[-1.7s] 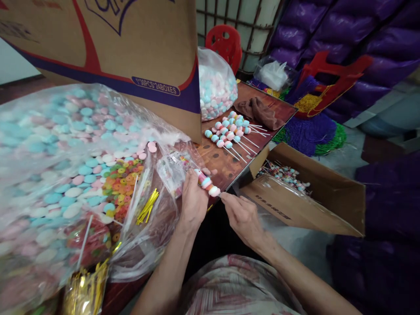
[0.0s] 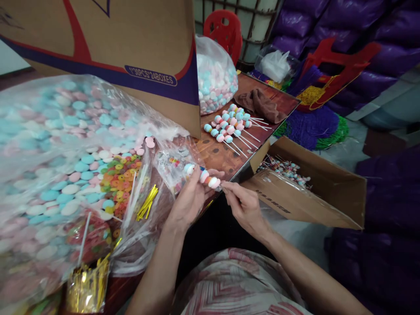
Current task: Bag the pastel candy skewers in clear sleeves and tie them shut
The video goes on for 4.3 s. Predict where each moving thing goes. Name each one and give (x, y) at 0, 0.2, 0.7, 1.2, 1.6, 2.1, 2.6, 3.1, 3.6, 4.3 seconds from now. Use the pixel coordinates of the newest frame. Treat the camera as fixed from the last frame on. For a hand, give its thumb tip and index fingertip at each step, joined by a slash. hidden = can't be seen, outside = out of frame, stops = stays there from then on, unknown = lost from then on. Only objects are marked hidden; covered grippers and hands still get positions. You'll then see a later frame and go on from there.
pastel candy skewer: (204, 177) (200, 179) (198, 182) (198, 182) (197, 178) (194, 183) (192, 183) (189, 179) (188, 177) (189, 184)
clear printed sleeve: (190, 170) (187, 173) (186, 172) (186, 175) (187, 169) (185, 177) (181, 175) (181, 172) (182, 172) (183, 180)
left hand: (199, 163)/(215, 171) (177, 152)/(192, 156) (194, 160)/(196, 168) (206, 165)/(203, 173) (213, 170)/(214, 176) (188, 156)/(191, 162) (187, 159)/(191, 169) (193, 161)/(197, 170) (197, 164)/(201, 174) (165, 156)/(175, 167)
right hand: (226, 191)/(216, 186) (224, 192)/(215, 191) (220, 195)/(212, 195) (218, 196)/(209, 194) (214, 191)/(212, 199) (213, 194)/(210, 200) (210, 195)/(205, 199) (205, 192)/(206, 202) (205, 194)/(197, 195) (207, 196)/(206, 200)

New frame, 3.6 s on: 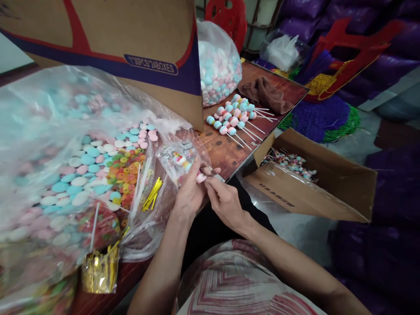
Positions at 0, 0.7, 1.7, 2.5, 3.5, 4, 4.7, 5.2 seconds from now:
pastel candy skewer: (192, 169) (192, 175) (192, 174) (190, 177) (184, 175) (183, 168) (181, 168) (172, 167)
clear printed sleeve: (185, 164) (186, 172) (188, 172) (185, 174) (182, 174) (178, 165) (178, 164) (170, 164)
left hand: (200, 155)/(205, 165) (168, 148)/(179, 159) (174, 152)/(189, 158) (154, 159)/(177, 160) (171, 152)/(184, 161) (192, 158)/(198, 166) (195, 160)/(193, 170) (189, 160)/(191, 166)
right hand: (209, 185)/(201, 186) (211, 187)/(209, 191) (210, 185)/(203, 185) (205, 190)/(207, 195) (198, 183)/(201, 197) (197, 180)/(197, 191) (196, 189)/(196, 199) (194, 193)/(198, 206)

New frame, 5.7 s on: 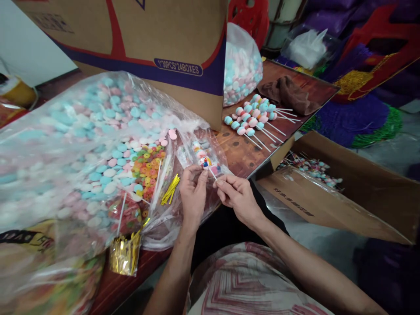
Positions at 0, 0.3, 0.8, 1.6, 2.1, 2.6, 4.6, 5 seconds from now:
pastel candy skewer: (203, 158) (204, 160) (207, 159) (205, 161) (197, 162) (198, 161) (197, 168) (200, 167)
clear printed sleeve: (202, 157) (203, 159) (206, 158) (204, 160) (197, 162) (197, 161) (196, 168) (199, 167)
left hand: (208, 170)/(203, 168) (206, 170)/(205, 168) (206, 171)/(210, 168) (204, 174)/(207, 177) (203, 180)/(204, 181) unknown
right hand: (216, 181)/(216, 188) (217, 182)/(219, 195) (220, 186)/(219, 195) (222, 187)/(219, 195) (217, 184)/(216, 193) (215, 180)/(215, 185) (214, 185)/(216, 195) (213, 186)/(217, 197)

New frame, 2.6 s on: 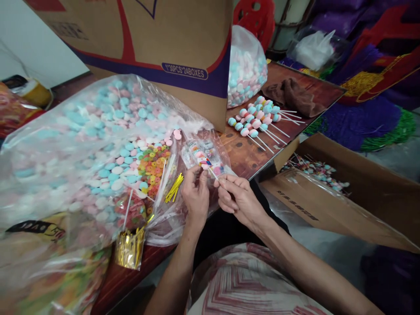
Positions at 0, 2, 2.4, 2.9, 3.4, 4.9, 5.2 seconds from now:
right hand: (218, 179)/(218, 184) (217, 184)/(218, 194) (216, 185)/(220, 196) (216, 183)/(218, 191) (215, 189)/(213, 193) (213, 188)/(210, 193) (213, 187)/(212, 196)

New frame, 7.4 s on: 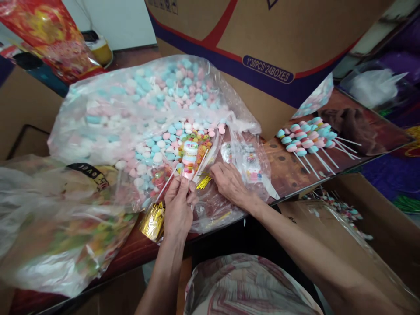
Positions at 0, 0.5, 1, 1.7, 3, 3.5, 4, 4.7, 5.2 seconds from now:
pastel candy skewer: (190, 161) (192, 159) (207, 156) (233, 156) (253, 154) (268, 157) (297, 171) outside hidden
clear printed sleeve: (190, 161) (192, 159) (207, 156) (233, 156) (253, 154) (268, 157) (297, 169) outside hidden
gold twist tie: hidden (211, 162) (212, 171) (223, 167) (251, 177) (262, 174) (303, 189) outside hidden
left hand: (191, 176)/(188, 182) (196, 175)/(188, 176) (207, 174)/(201, 175) (234, 169)/(225, 176) (252, 172)/(246, 173) (257, 164)/(265, 169) (301, 185)/(296, 186) (283, 173)/(280, 161) (234, 159)/(237, 153)
right hand: (215, 173)/(211, 176) (219, 167)/(213, 169) (218, 173)/(216, 180) (236, 173)/(236, 180) (260, 178)/(248, 175) (272, 177)/(264, 181) (320, 189)/(307, 191) (400, 197)/(375, 190) (257, 173)/(260, 172)

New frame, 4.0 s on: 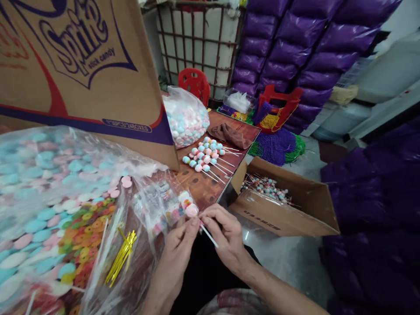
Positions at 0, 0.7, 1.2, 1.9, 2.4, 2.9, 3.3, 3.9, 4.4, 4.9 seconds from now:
pastel candy skewer: (189, 207) (266, 161) hidden hidden hidden hidden hidden hidden hidden hidden
clear printed sleeve: (188, 205) (266, 159) hidden hidden hidden hidden hidden hidden hidden hidden
gold twist tie: (199, 221) (262, 172) hidden hidden hidden hidden hidden hidden hidden hidden
clear printed sleeve: hidden hidden (166, 209) (169, 208) (169, 205) (172, 195) (188, 201) (181, 208) (165, 204) (159, 202)
left hand: (197, 218)/(201, 215) (197, 202)/(192, 191) (147, 217)/(152, 205) (161, 213)/(160, 203) (155, 216)/(159, 203) (170, 200)/(179, 203) (189, 197)/(186, 196) (170, 200)/(164, 204) (150, 200)/(144, 203) (142, 201)/(143, 204)
right hand: (205, 217)/(198, 225) (257, 183)/(249, 183) (179, 215)/(182, 211) (183, 206)/(182, 209) (183, 203)/(181, 204) (189, 206)/(188, 211) (193, 204)/(195, 203) (195, 196)/(203, 209) (212, 167)/(212, 169) (219, 183)/(216, 184)

